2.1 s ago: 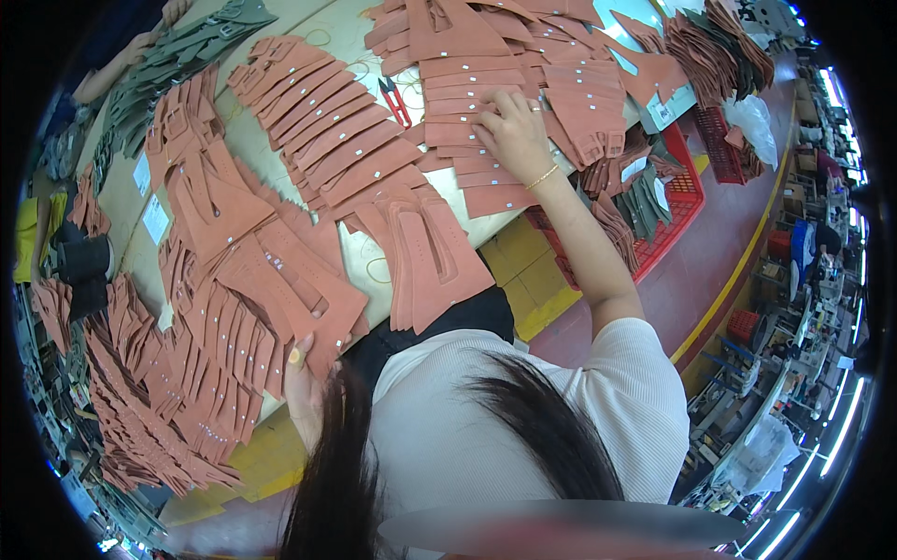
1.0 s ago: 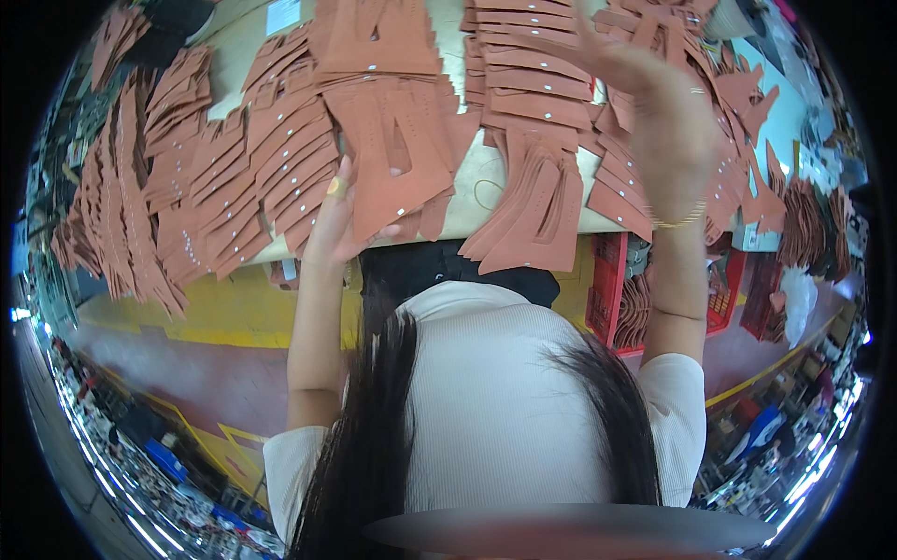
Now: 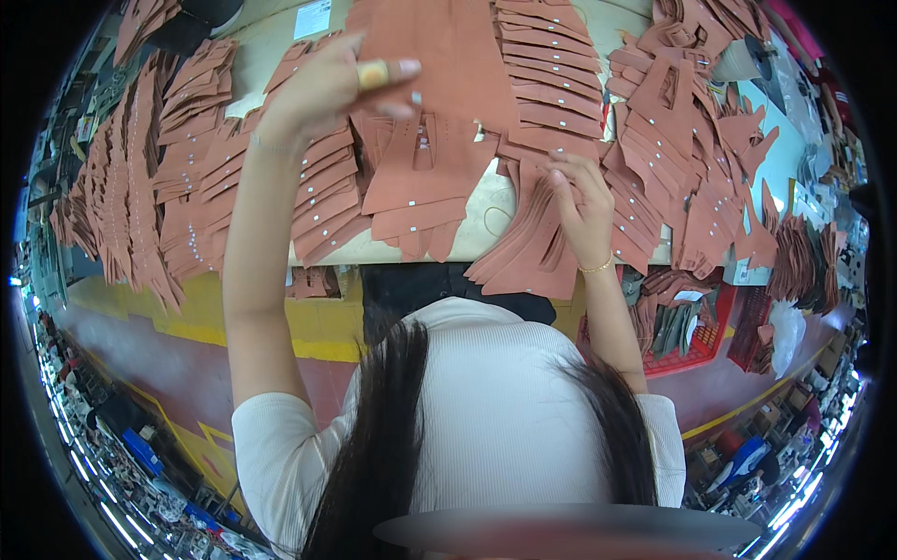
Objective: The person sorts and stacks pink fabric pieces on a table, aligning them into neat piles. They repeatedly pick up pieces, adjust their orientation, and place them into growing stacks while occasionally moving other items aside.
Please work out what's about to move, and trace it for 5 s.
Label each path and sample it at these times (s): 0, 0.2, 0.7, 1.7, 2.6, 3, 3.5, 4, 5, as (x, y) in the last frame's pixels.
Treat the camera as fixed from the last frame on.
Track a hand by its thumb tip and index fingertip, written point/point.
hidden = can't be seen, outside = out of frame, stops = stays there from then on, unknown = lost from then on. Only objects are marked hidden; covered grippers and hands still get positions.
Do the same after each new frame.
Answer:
pink slotted fabric piece: (437, 87) (411, 67) hidden hidden hidden hidden hidden hidden hidden
pink slotted fabric piece: (448, 63) (417, 49) (399, 57) stops
stack of pink slotted fabric pieces: (533, 245) (533, 245) (533, 245) (533, 255) (510, 246) (511, 237) (504, 228) stops
left hand: (416, 71)/(414, 54) (394, 47)/(377, 34) (379, 96)/(352, 77) (498, 264)/(488, 227) (488, 257)/(471, 194) (467, 270)/(486, 196) (464, 257)/(467, 187) (460, 253)/(456, 203) (460, 233)/(456, 211)
right hand: (553, 174)/(551, 165) (572, 185)/(570, 178) (574, 244)/(588, 239) (553, 280)/(566, 278) (525, 268)/(538, 261) (526, 253)/(541, 246) (556, 249)/(564, 242) (608, 191)/(628, 174) (638, 223)/(644, 211)

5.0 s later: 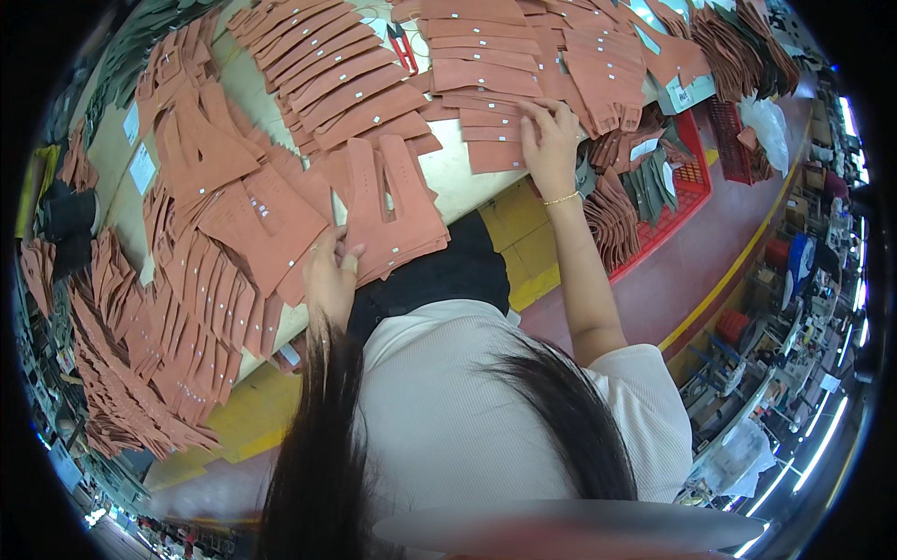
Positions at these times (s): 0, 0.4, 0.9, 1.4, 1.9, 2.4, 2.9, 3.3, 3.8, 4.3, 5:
right hand: (524, 120)/(521, 104) (533, 124)/(514, 105) (529, 123)/(507, 92) (519, 133)/(502, 111) (435, 232)/(433, 202) (426, 209)/(433, 204) (429, 215)/(444, 201) (429, 211)/(442, 201) (430, 209)/(444, 198) (429, 210)/(442, 199) (423, 213)/(438, 203)

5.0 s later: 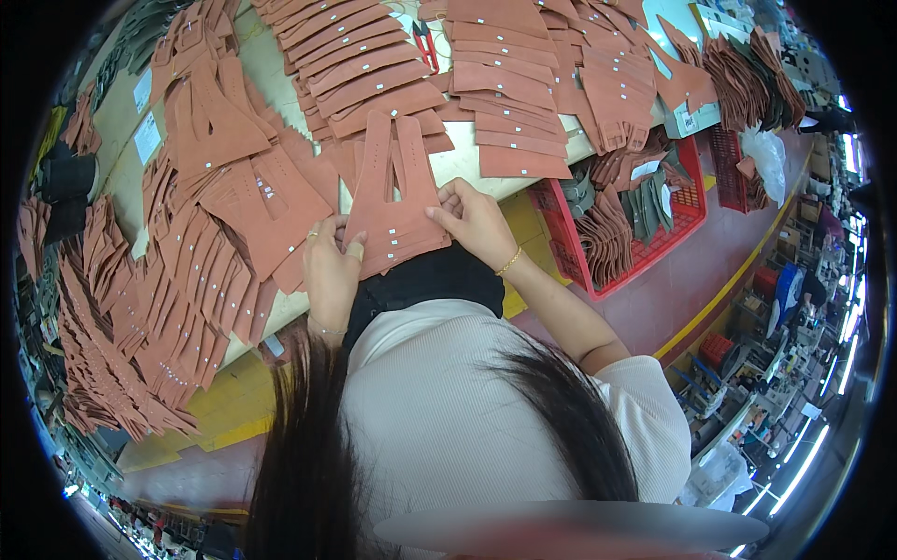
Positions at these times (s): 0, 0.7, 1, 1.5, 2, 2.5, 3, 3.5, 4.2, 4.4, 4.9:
stack of pink slotted fabric pieces: (395, 217) (392, 217) (392, 217) (396, 217) (403, 218) (401, 216) (353, 261) stops
pair of pink slotted fabric pieces: (394, 206) (391, 206) (392, 206) (394, 203) (396, 202) (396, 203) (291, 246) (199, 283) (177, 312) (164, 327) (156, 363)
pink slotted fabric piece: hidden hidden hidden (506, 114) (505, 105) (504, 99) (506, 78) (397, 199) (400, 193) (388, 201) (240, 97)
left hand: (359, 234)/(346, 222) (362, 232)/(358, 220) (357, 229)/(354, 215) (360, 227)/(359, 216) (364, 230)/(353, 218) (366, 228)/(360, 225) (225, 277)/(234, 258) (160, 336)/(154, 309) (148, 363)/(143, 340) (142, 379)/(139, 360) (147, 416)/(144, 399)
right hand: (428, 212)/(443, 203) (430, 211)/(441, 204) (437, 216)/(441, 209) (510, 138)/(514, 131) (514, 126)/(515, 112) (522, 115)/(523, 113) (554, 52)/(557, 40) (413, 252)/(409, 244) (419, 247)/(405, 234) (411, 251)/(402, 239) (206, 65)/(205, 57)

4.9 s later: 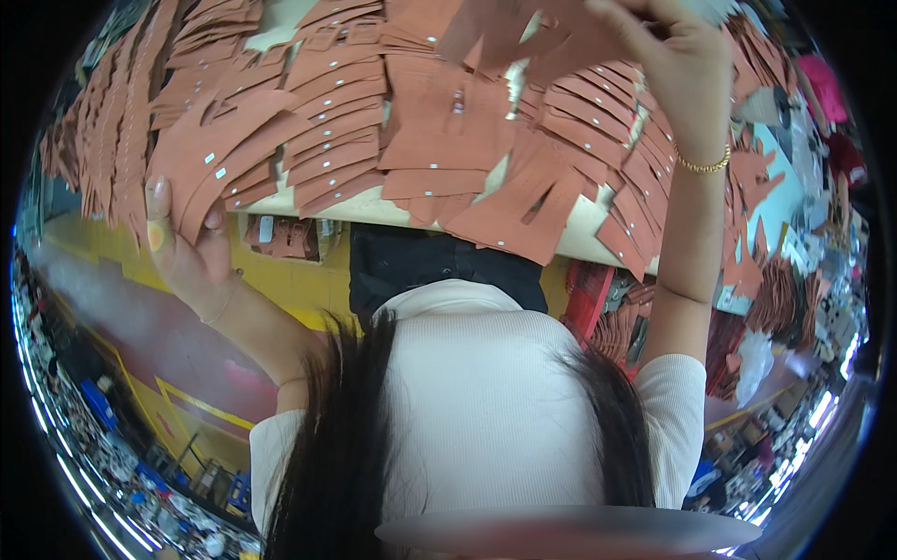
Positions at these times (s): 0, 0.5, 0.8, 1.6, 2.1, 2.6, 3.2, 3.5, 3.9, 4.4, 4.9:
pair of pink slotted fabric pieces: (217, 143) (190, 175) (193, 168) (189, 172) (186, 176) (185, 175) (186, 173) (196, 173) (467, 126) (453, 139) (453, 139)
pink slotted fabric piece: (547, 35) (454, 15) (458, 14) (463, 9) (457, 3) (457, 3) (457, 3) (457, 3) (457, 3) outside (449, 4)
pink fabric piece with buckles: hidden (329, 184) (329, 184) (329, 184) (329, 184) (329, 184) (329, 184) (329, 184) (329, 184) (332, 183) (275, 188)
left hand: (155, 186)/(165, 167) (142, 221)/(145, 206) (148, 218)/(149, 197) (151, 224)/(152, 196) (148, 222)/(148, 197) (142, 213)/(151, 201) (150, 224)/(149, 197) (151, 214)/(153, 195) (401, 138)/(404, 127) (317, 183)/(338, 181) (282, 196)/(291, 188)
right hand: (595, 8)/(595, 1) (446, 49)/(449, 46) (449, 53)/(451, 48) (448, 52)/(453, 46) (443, 53)/(453, 25) (442, 51)/(445, 19) (440, 53)/(443, 20) (437, 52)/(443, 20) (453, 40)/(452, 28) (446, 25)/(451, 15) (435, 44)/(453, 37)

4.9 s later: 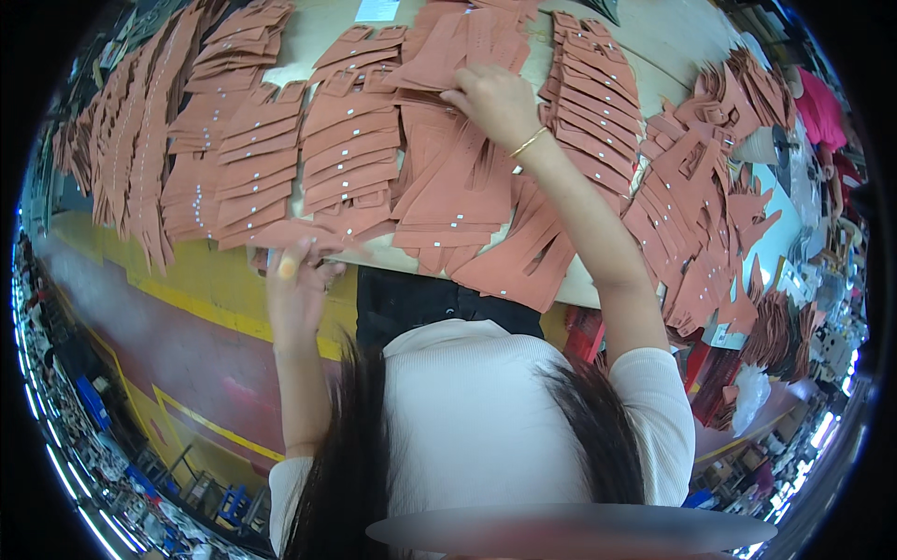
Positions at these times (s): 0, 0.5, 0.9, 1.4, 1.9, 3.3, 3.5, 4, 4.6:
pink fabric piece with buckles: (294, 235) (458, 81) (462, 68) (454, 74) (450, 74) (447, 75) stops
pink fabric piece with buckles: hidden hidden hidden hidden (637, 127) (637, 127) (637, 127) (618, 130) (466, 54)
left hand: (299, 240)/(308, 232) (434, 64)/(445, 77) (416, 90)/(431, 116) (414, 75)/(428, 76) (413, 75)/(425, 75) (413, 74)/(424, 73) (412, 73)/(423, 73) (422, 77)/(431, 76) (438, 86)/(445, 85)
right hand: (448, 95)/(465, 88) (466, 110)/(469, 107) (464, 99)/(464, 100) (529, 91)/(522, 81) (622, 106)/(601, 78) (605, 146)/(610, 134) (603, 154)/(608, 143) (613, 155)/(613, 140) (480, 93)/(470, 80)

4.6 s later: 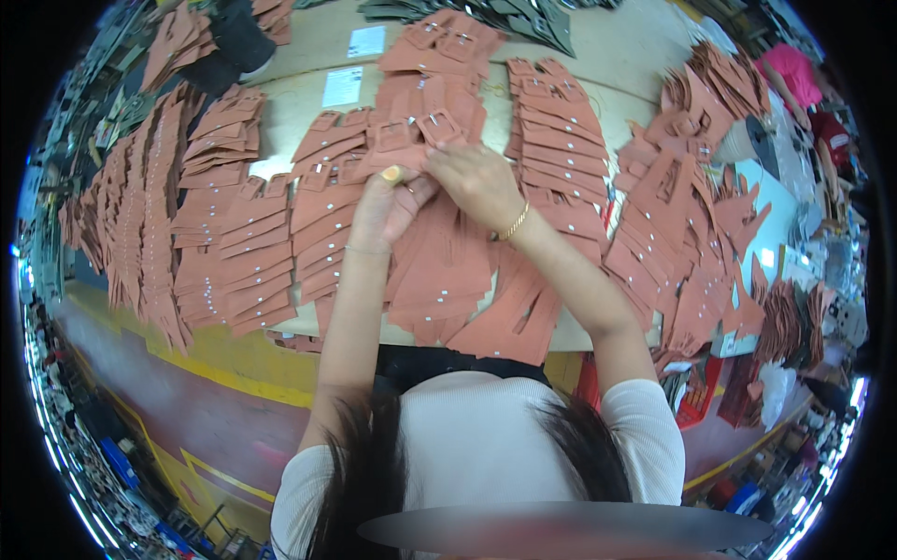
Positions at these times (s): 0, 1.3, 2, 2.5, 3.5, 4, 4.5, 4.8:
pink fabric piece with buckles: (406, 161) (427, 63) (427, 63) (427, 63) (427, 63) (427, 63) hidden hidden
pink fabric piece with buckles: (418, 143) (433, 47) (433, 47) (433, 47) (433, 47) (433, 47) hidden hidden
pink fabric piece with buckles: hidden (342, 253) (342, 253) (342, 253) (342, 253) (339, 250) (343, 226) (358, 210)
left hand: (406, 167)/(412, 166) (275, 67)/(295, 63) (292, 321)/(318, 303) (310, 309)/(327, 297) (320, 324)/(337, 321) (324, 313)/(341, 313) (303, 270)/(329, 253) (343, 268)/(362, 257)
right hand: (443, 170)/(432, 159) (520, 196)/(516, 186) (430, 190)/(428, 171) (383, 246)/(376, 239) (375, 287)/(372, 282) (369, 245)/(366, 232) (332, 254)/(327, 241) (389, 198)/(371, 180)

